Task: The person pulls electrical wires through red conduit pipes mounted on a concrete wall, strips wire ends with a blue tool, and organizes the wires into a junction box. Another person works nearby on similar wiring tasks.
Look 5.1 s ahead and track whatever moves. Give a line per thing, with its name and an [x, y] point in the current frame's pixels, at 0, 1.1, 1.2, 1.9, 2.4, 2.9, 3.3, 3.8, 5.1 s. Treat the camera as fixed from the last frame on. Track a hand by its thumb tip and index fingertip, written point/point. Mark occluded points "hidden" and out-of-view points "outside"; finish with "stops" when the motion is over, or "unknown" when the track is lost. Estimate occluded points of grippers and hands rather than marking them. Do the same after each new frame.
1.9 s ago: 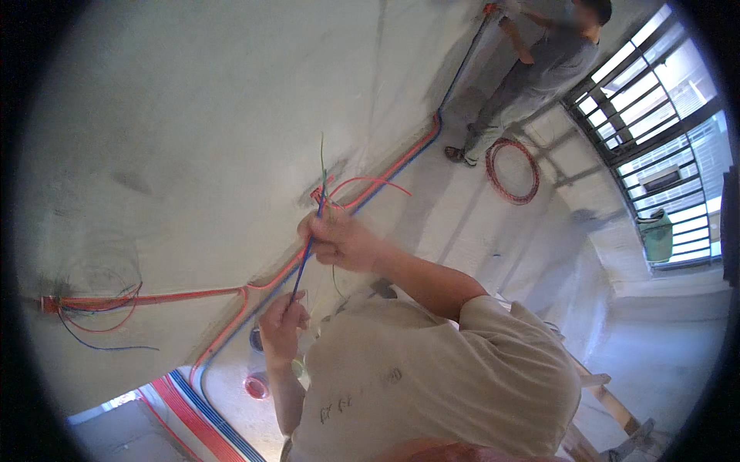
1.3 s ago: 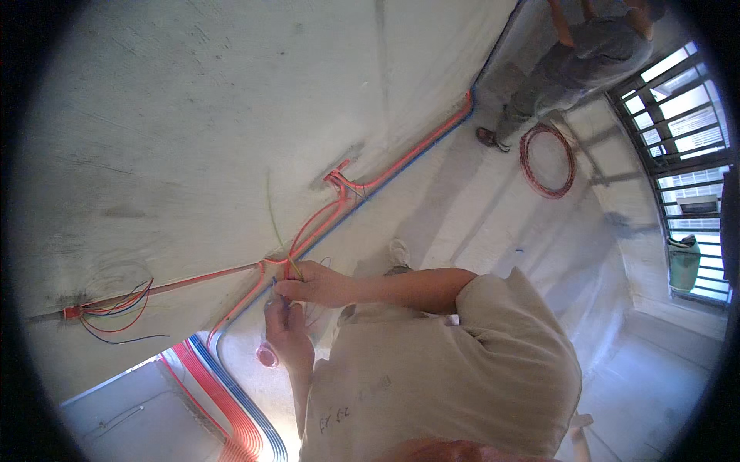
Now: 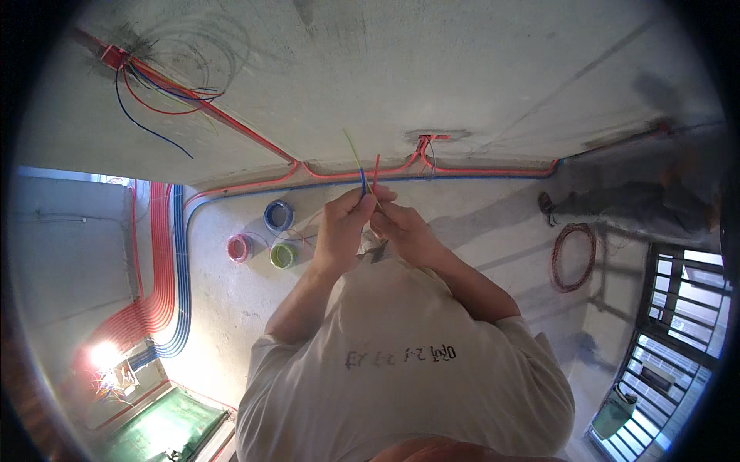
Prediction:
bundle of red, blue and green wires: [369, 193] [332, 196] [332, 194] [390, 196] [398, 201] [369, 210] [326, 212] [267, 198] [274, 170]
left hand: [369, 195]/[386, 196] [326, 177]/[337, 184] [324, 177]/[335, 185] [393, 199]/[396, 207] [397, 206]/[397, 218] [374, 212]/[377, 218] [336, 209]/[337, 213] [275, 191]/[278, 197] [280, 163]/[280, 179]
right hand: [372, 217]/[370, 224] [356, 211]/[365, 207] [353, 212]/[363, 208] [413, 174]/[402, 172] [420, 186]/[415, 183] [394, 193]/[389, 185] [370, 212]/[370, 207] [369, 233]/[371, 227] [458, 215]/[459, 202]

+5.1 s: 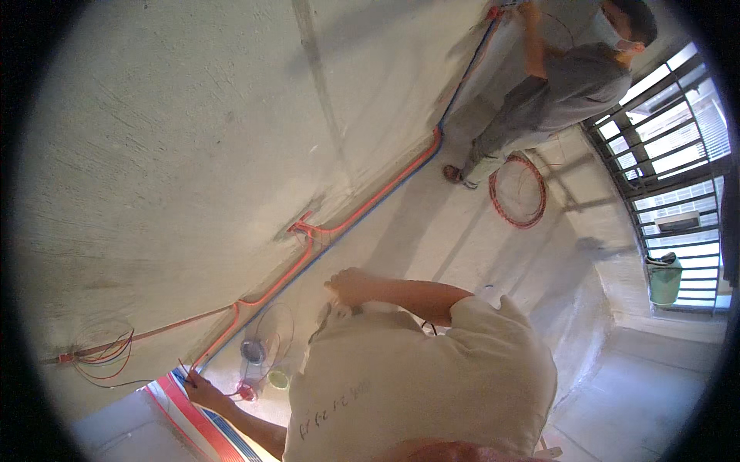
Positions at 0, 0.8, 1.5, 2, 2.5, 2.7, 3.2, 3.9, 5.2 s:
bundle of red, blue and green wires: [188, 374] [196, 373] [210, 368] [219, 370] [212, 345] [217, 340] [218, 339] [273, 296] [274, 300]
black fish tape lead: hidden hidden hidden hidden hidden hidden hidden [323, 263] [288, 265]
left hand: [187, 368]/[197, 375] [197, 370]/[205, 378] [211, 361]/[216, 364] [222, 364]/[226, 367] [212, 341]/[217, 346] [217, 338]/[222, 342] [221, 334]/[225, 337] [274, 294]/[275, 297] [276, 298]/[276, 295]
right hand: [336, 302]/[334, 287] [346, 293]/[344, 279] [356, 295]/[359, 284] [346, 300]/[349, 289] [347, 310]/[350, 299] [354, 319]/[359, 307] [351, 306]/[353, 293] [326, 255]/[315, 256] [305, 251]/[294, 254]

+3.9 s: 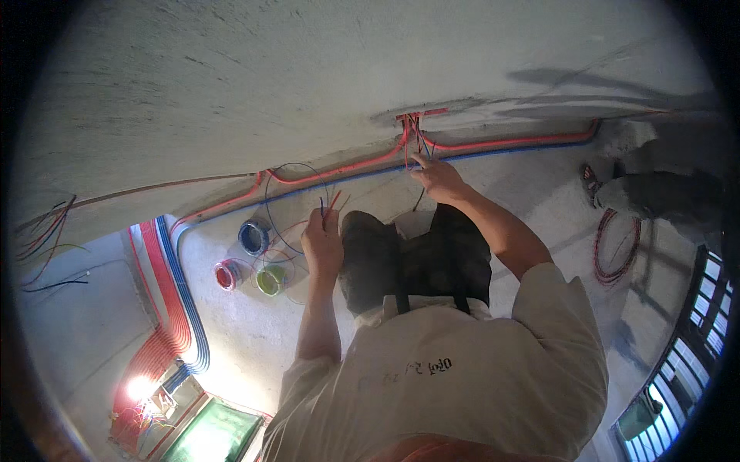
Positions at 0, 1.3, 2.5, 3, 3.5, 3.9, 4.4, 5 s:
bundle of red, blue and green wires: [327, 213] [330, 226] [340, 226] [344, 224] [353, 227] [354, 225] [346, 243] [389, 253]
black fish tape lead: [421, 191] [382, 174] [352, 215] [356, 216] [368, 223] [368, 222] [360, 232] [398, 193]
left hand: [332, 211]/[330, 215] [336, 225]/[338, 219] [346, 225]/[342, 220] [352, 223]/[347, 213] [363, 230]/[363, 217] [350, 224]/[357, 219] [341, 241]/[349, 242] [400, 256]/[400, 259]
right hand: [431, 182]/[413, 174] [421, 167]/[404, 164] [361, 214]/[351, 208] [362, 215]/[357, 211] [382, 217]/[367, 217] [386, 221]/[369, 220] [378, 237]/[364, 233] [386, 242]/[401, 261]

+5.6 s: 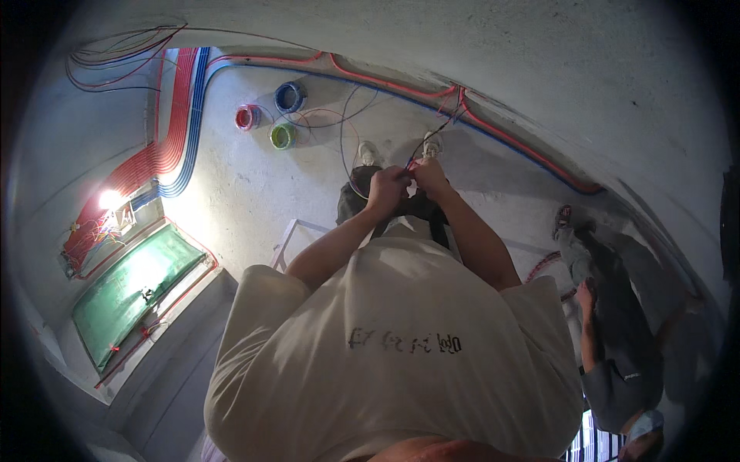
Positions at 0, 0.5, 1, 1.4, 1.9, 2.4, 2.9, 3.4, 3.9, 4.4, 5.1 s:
bundle of red, blue and green wires: [405, 173] [406, 172] [393, 183] [394, 176] [395, 179] [393, 174] [383, 178] [392, 161] [393, 148] [383, 138] [388, 139]
black fish tape lead: [423, 142] [432, 140] [416, 142] [428, 136] [438, 131] [436, 132] [428, 135] [434, 138] [422, 128] [411, 116] [411, 117]
blue electrical tape roll: hidden hidden hidden hidden hidden hidden hidden hidden [389, 173] [411, 159] [400, 160]
left hand: [411, 176]/[409, 180] [404, 179]/[402, 174] [389, 178]/[389, 174] [352, 226]/[358, 214] [390, 191]/[393, 185] [390, 184]/[391, 180] [337, 198]/[342, 197] [412, 155]/[412, 165] [401, 146]/[398, 155] [393, 135]/[401, 144] [396, 132]/[401, 138]
right hand: [404, 164]/[407, 174] [414, 154]/[411, 161] [409, 148]/[406, 155] [424, 138]/[422, 147] [429, 138]/[429, 149] [428, 141]/[427, 151] [417, 144]/[414, 156] [412, 148]/[410, 158] [407, 161]/[397, 163] [420, 157]/[418, 150] [414, 169]/[415, 158]

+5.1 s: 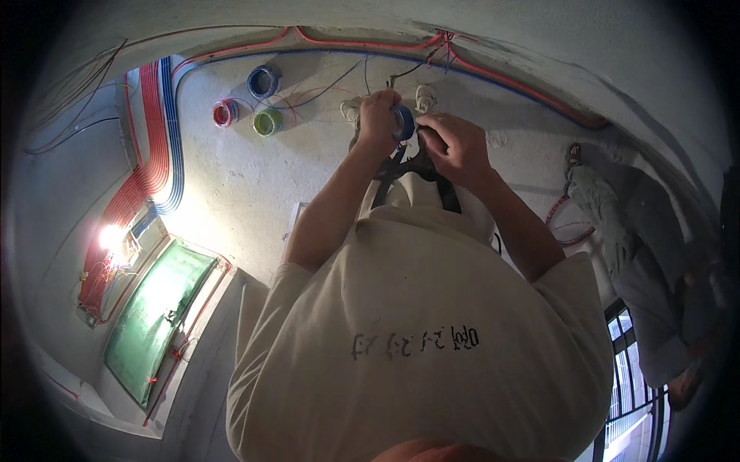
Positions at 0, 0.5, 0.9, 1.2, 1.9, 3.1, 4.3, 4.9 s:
bundle of red, blue and green wires: [383, 102] [386, 102] [385, 105] [384, 114] [375, 140] [369, 136] [377, 131] [367, 147]
black fish tape lead: [405, 73] [406, 74] [406, 80] [415, 85] [421, 88] [417, 85] stops
blue electrical tape roll: [402, 122] [417, 125] [410, 124] [410, 128] [408, 135] [386, 109] [407, 117] [370, 104]
left hand: [391, 92]/[397, 98] [400, 101]/[402, 102] [393, 102]/[399, 103] [399, 110]/[406, 116] [396, 130]/[394, 134] [390, 129]/[383, 130] [394, 128]/[394, 132] [395, 126]/[393, 126]
right hand: [423, 131]/[422, 118] [429, 136]/[432, 129] [421, 135]/[424, 130] [425, 127]/[424, 124] [401, 123]/[399, 111] [396, 109]/[387, 112] [409, 128]/[404, 105] [373, 112]/[372, 99]

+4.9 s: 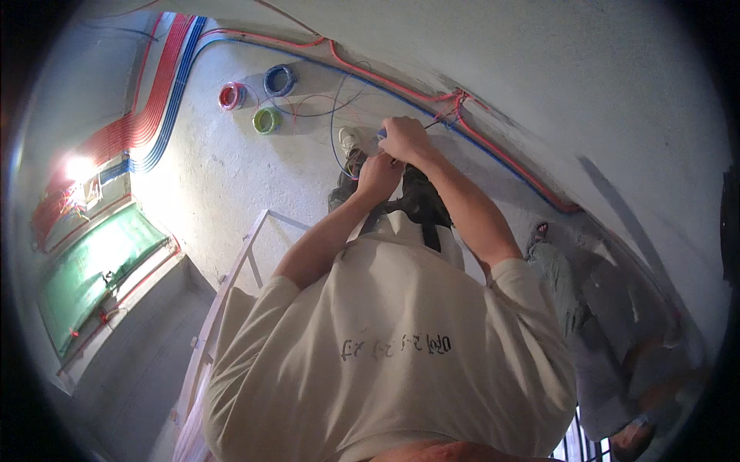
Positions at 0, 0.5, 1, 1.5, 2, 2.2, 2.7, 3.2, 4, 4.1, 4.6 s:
bundle of red, blue and green wires: [368, 171] [371, 160] [360, 173] [379, 160] [362, 169] [360, 162] [356, 163] [363, 158] [375, 169] [374, 170] [368, 173]
black fish tape lead: [430, 125] [419, 135] [431, 123] [430, 134] [432, 123] [428, 124] [430, 123] [423, 130] [431, 137] stops
blue electrical tape roll: [383, 134] [410, 174] [377, 143] [417, 165] [381, 141] [390, 141] [388, 146] [400, 153] [398, 177] [397, 175] [398, 154]
left hand: [400, 160]/[397, 160] [393, 157]/[389, 157] [392, 164]/[385, 164] [405, 150]/[397, 157] [387, 165]/[384, 157] [384, 156]/[382, 155] [379, 160]/[375, 153] [384, 150]/[383, 152] [404, 170]/[398, 168] [405, 173]/[397, 171] [395, 174]/[398, 155]
right hand: [383, 142]/[386, 130] [407, 177]/[411, 163] [380, 148]/[386, 139] [415, 178]/[419, 157] [377, 141]/[378, 122] [383, 150]/[391, 121] [389, 141]/[388, 128] [397, 166]/[407, 148] [396, 171]/[392, 181] [397, 173]/[397, 179] [410, 151]/[401, 152]

